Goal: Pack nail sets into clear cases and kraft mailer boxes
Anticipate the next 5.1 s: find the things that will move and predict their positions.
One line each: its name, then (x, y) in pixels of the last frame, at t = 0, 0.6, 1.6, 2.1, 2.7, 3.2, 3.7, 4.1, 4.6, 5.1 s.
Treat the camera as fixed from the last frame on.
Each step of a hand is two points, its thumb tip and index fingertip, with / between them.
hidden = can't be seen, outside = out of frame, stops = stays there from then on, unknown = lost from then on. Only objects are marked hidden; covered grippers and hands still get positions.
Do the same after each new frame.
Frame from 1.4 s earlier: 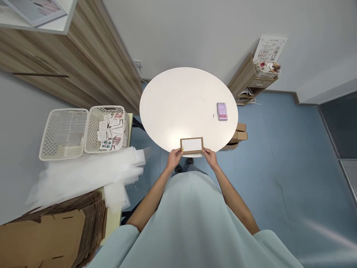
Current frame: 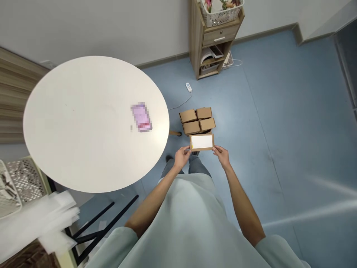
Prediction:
kraft mailer box with white label: (201, 141) (208, 122) (203, 110) (205, 114) stops
left hand: (190, 150)/(191, 146) (197, 132)/(198, 129) (201, 117)/(198, 117) (203, 119)/(201, 120) (206, 120)/(203, 124) (157, 176)/(158, 175) (66, 257)/(80, 247) outside outside outside
right hand: (213, 148)/(213, 146) (218, 127)/(219, 129) unknown

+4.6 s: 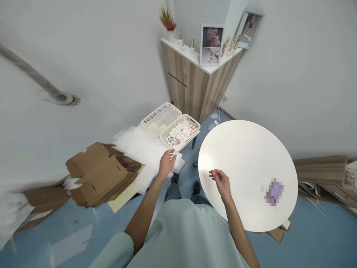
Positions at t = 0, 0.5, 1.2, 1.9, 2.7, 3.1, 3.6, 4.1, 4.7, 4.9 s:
card of dark press-on nails: hidden hidden (174, 140) (219, 163) (220, 173) (220, 170) (220, 173) (217, 171) (221, 171) (222, 171)
left hand: (175, 155)/(175, 151) (177, 135)/(177, 130) (173, 132)/(174, 132) (218, 163)/(214, 159) (222, 175)/(221, 167) (220, 173)/(216, 163) (217, 172)/(216, 165) (220, 174)/(217, 165) (217, 169)/(214, 163) (219, 169)/(215, 164)
right hand: (213, 171)/(211, 173) (200, 163)/(199, 165) (209, 164)/(207, 165) (224, 169)/(223, 171) (223, 179)/(220, 182) (221, 179)/(219, 181) (224, 181)/(220, 184) (218, 178)/(216, 180) (225, 178)/(222, 182) (225, 178)/(222, 182)

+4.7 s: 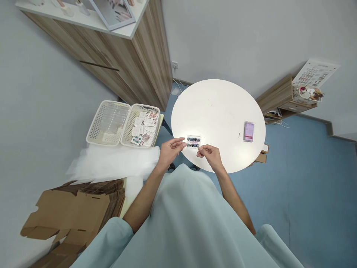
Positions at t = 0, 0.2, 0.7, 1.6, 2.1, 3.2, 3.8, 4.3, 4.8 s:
card of dark press-on nails: (193, 142) (194, 142) (194, 144) (196, 141) (195, 142) (186, 146) hidden hidden hidden
left hand: (188, 143)/(185, 139) (188, 142)/(186, 139) (191, 147)/(187, 143) (191, 138)/(190, 134) (196, 140)/(195, 137) (179, 150)/(180, 146) (111, 136)/(103, 131) (111, 130)/(98, 125) unknown
right hand: (198, 147)/(199, 151) (199, 147)/(199, 151) (201, 142)/(200, 143) (201, 149)/(200, 146) (198, 147)/(199, 148) (192, 149)/(191, 153) (154, 145)/(157, 148) (148, 146)/(152, 149) (143, 145)/(147, 147)

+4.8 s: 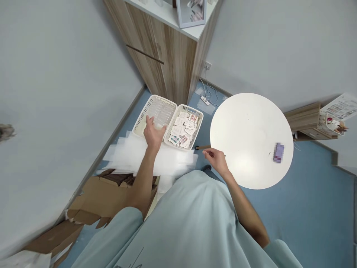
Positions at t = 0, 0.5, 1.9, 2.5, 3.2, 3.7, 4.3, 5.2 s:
card of dark press-on nails: hidden hidden (238, 158) (238, 158) (226, 155) (224, 156) (243, 165) (249, 175)
clear hinged plastic case: hidden (230, 155) (254, 170) (252, 164) (217, 166) (217, 165) (239, 165) (248, 172)
right hand: (204, 152)/(203, 154) (240, 158)/(234, 152) (260, 180)/(256, 171) (257, 161)/(251, 162) (227, 157)/(227, 152) (227, 158)/(228, 154) (248, 166)/(247, 162) (261, 158)/(252, 158)

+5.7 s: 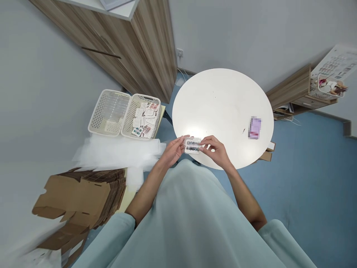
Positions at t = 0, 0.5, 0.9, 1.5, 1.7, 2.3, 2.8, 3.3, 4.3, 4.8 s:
card of dark press-on nails: (193, 146) (194, 143) (192, 140) (186, 137) stops
clear hinged plastic case: (193, 146) (194, 143) (192, 140) (186, 137) stops
white foam wrap sheet: hidden hidden hidden hidden hidden hidden (121, 152) (116, 156) (131, 140) (192, 121)
left hand: (185, 137)/(191, 136) (188, 137)/(189, 131) (188, 143)/(186, 138) (182, 140)/(180, 137) (183, 141)/(181, 138) (161, 149)/(162, 147) (125, 154)/(122, 150) (118, 156)/(124, 154) (146, 146)/(146, 139) (197, 132)/(197, 123)
right hand: (200, 147)/(199, 145) (199, 147)/(199, 152) (197, 145)/(197, 150) (188, 142)/(189, 146) (188, 143)/(189, 147) (180, 143)/(182, 150) (152, 148)/(155, 151) (138, 153)/(140, 154) (153, 144)/(157, 146) (205, 143)/(205, 146)

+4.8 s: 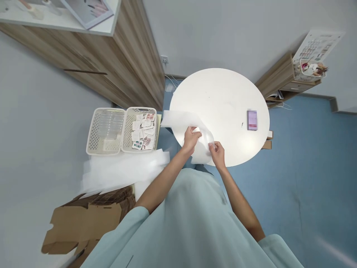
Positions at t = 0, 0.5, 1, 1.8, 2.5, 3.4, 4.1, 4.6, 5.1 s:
white foam wrap sheet: (192, 124) (211, 126) (205, 121) (200, 125) (205, 128) (207, 125) (212, 124) (213, 122) (218, 124)
left hand: (200, 134)/(198, 125) (210, 141)/(206, 140) (207, 138)/(204, 141) (200, 128)/(207, 135) (206, 136)/(204, 136) (203, 140)/(202, 136) (203, 136)/(204, 129) (192, 147)/(192, 137) (191, 150)/(193, 139)
right hand: (210, 143)/(210, 146) (217, 133)/(217, 138) (214, 139)/(214, 140) (212, 135)/(213, 137) (220, 134)/(220, 136) (222, 135)/(222, 136) (225, 140)/(225, 141) (228, 133)/(228, 134) (232, 134)/(232, 135)

